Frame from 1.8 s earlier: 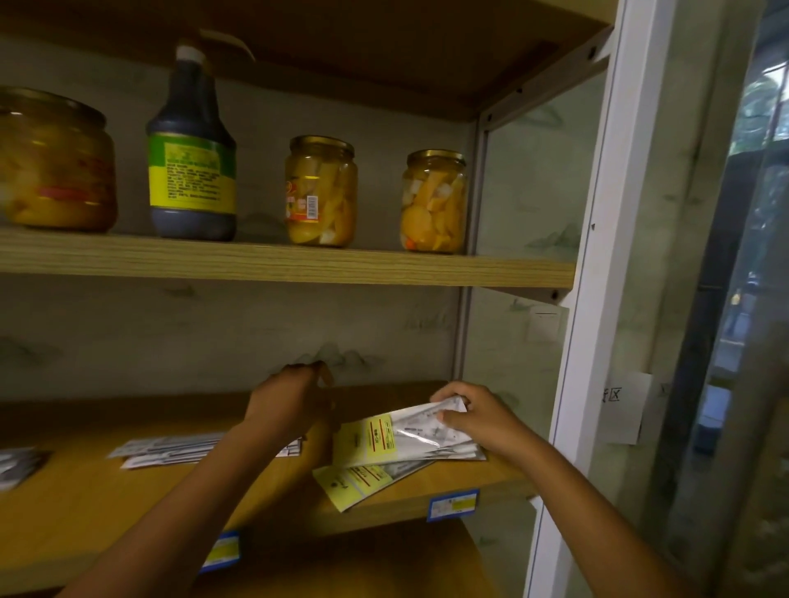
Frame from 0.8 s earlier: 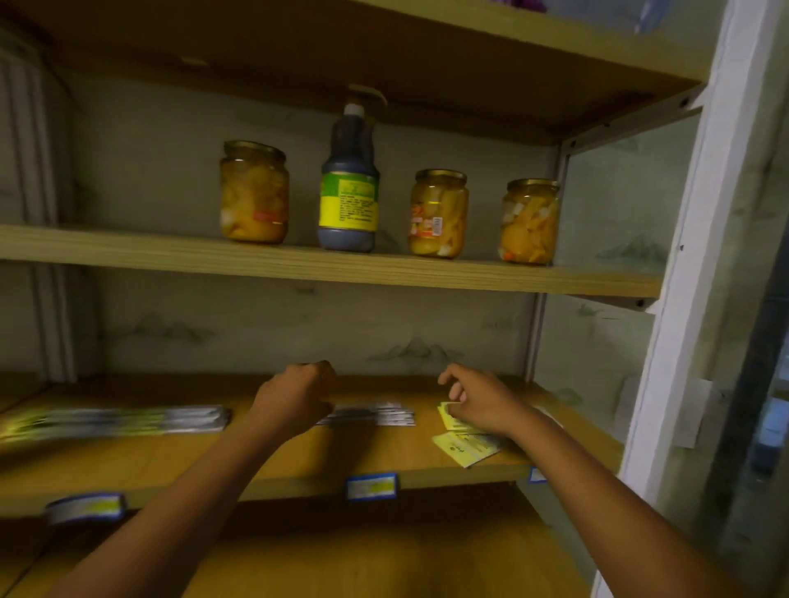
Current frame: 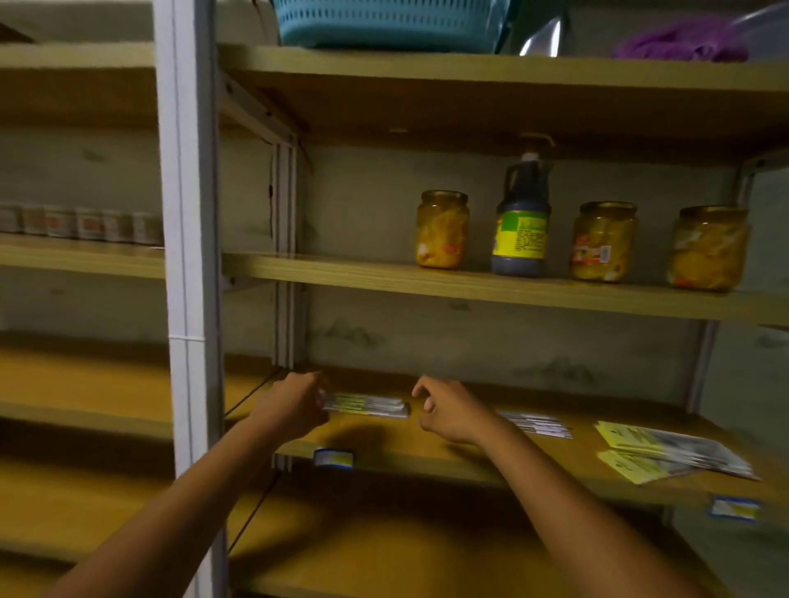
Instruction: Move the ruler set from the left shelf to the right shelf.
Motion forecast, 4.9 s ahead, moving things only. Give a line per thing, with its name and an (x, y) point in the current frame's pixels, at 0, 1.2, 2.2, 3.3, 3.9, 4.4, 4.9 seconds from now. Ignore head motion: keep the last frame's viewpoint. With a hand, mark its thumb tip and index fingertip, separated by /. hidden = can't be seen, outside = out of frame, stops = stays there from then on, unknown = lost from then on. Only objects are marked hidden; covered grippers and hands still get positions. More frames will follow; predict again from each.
stack of long rulers in clear sleeves with yellow labels: (357, 404) (352, 400) (361, 400) (353, 385) (357, 397) stops
left hand: (328, 415)/(331, 388) (304, 379)/(308, 363) (287, 376)/(288, 362) (323, 372)/(316, 363) (330, 384)/(308, 350) (323, 385)/(320, 372) (312, 386)/(321, 372)
right hand: (423, 419)/(414, 394) (385, 419)/(385, 398) (401, 422)/(398, 404) (376, 404)/(383, 366) (392, 398)/(392, 383) (394, 399)/(390, 386) (393, 395)/(384, 376)

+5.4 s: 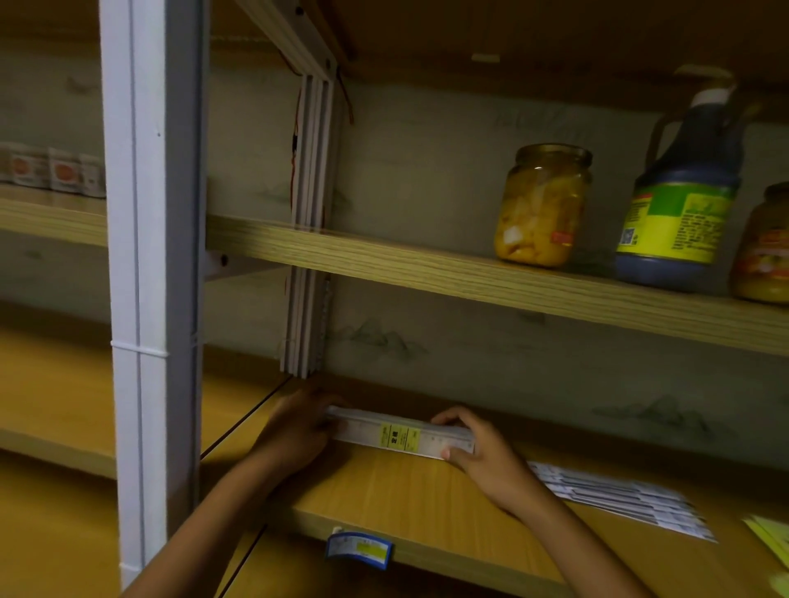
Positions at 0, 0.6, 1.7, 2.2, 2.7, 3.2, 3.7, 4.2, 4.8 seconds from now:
stack of long rulers in clear sleeves with yellow labels: (390, 434) (378, 439) (376, 440) (345, 432) stops
stack of short white rulers: (619, 498) (619, 498) (619, 498) (619, 498) (683, 519) (668, 511) (646, 482) (654, 450) (639, 476)
left hand: (342, 416)/(348, 399) (329, 412)/(332, 405) (355, 428)/(351, 412) (527, 464)/(516, 421) (559, 475)/(537, 431) (546, 446)/(538, 415) (544, 423)/(535, 411) (582, 434)/(565, 419) (559, 463)/(552, 435)
right hand: (441, 448)/(431, 422) (429, 443)/(419, 425) (452, 458)/(454, 418) (665, 494)/(648, 448) (707, 547)/(650, 458) (692, 542)/(671, 506) (659, 487)/(642, 439) (634, 479)/(642, 432) (643, 490)/(631, 461)

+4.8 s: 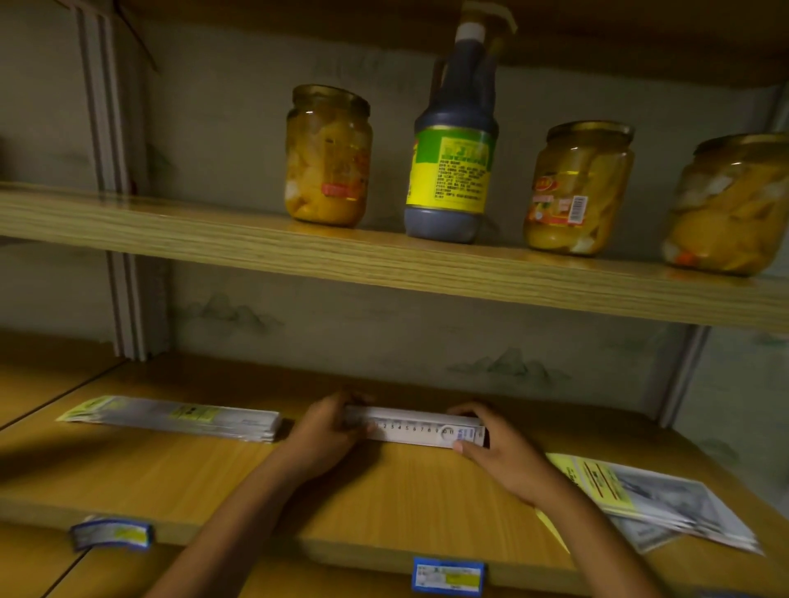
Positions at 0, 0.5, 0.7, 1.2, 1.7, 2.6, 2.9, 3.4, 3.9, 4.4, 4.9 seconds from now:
stack of short white rulers: (414, 428) (419, 430) (417, 429) (416, 441) (417, 446) stops
stack of wide ruler set packets with yellow headers: (648, 503) (648, 503) (648, 503) (648, 503) (648, 503) (648, 503) (648, 503) (648, 503) (648, 503) (634, 501) (644, 480)
left hand: (372, 423)/(373, 396) (352, 423)/(375, 405) (351, 425)/(375, 407) (369, 418)/(375, 406) (392, 450)/(393, 417) (455, 423)/(456, 398) (507, 453)/(496, 414) (566, 461)/(545, 417) (551, 457)/(536, 417) (531, 443)/(512, 409) (534, 435)/(525, 407)
right hand: (455, 439)/(446, 413) (461, 438)/(444, 416) (460, 441)/(444, 417) (452, 438)/(436, 429) (445, 458)/(436, 435) (538, 392)/(532, 375) (621, 456)/(611, 430) (739, 494)/(715, 452) (730, 561)/(647, 452) (703, 548)/(642, 476) (695, 525)/(656, 464)

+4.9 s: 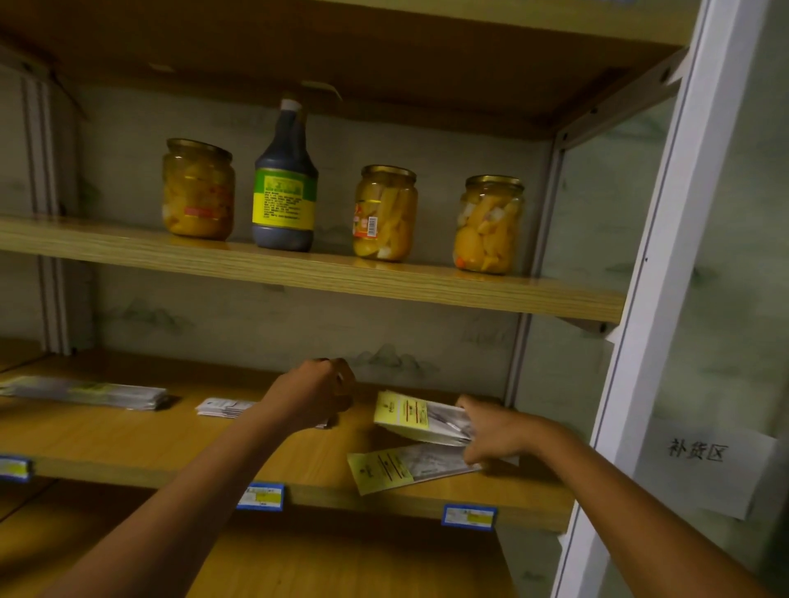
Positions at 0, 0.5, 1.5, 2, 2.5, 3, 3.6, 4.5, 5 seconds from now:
stack of wide ruler set packets with yellow headers: (434, 432) (421, 455) (417, 405) (417, 404) (424, 413) (428, 416) stops
left hand: (350, 397)/(352, 378) (335, 398)/(335, 378) (409, 389)/(411, 391) (404, 397)/(400, 393) (404, 408)/(392, 392) (400, 411)/(388, 383) (395, 412)/(389, 385) (396, 402)/(395, 385) (395, 401)/(391, 389)
right hand: (463, 462)/(452, 421) (456, 473)/(430, 439) (439, 449)/(439, 386) (432, 419)/(438, 381) (439, 430)/(456, 396) (455, 434)/(471, 403) (452, 429)/(470, 395) (455, 433)/(467, 401) (457, 433)/(471, 405)

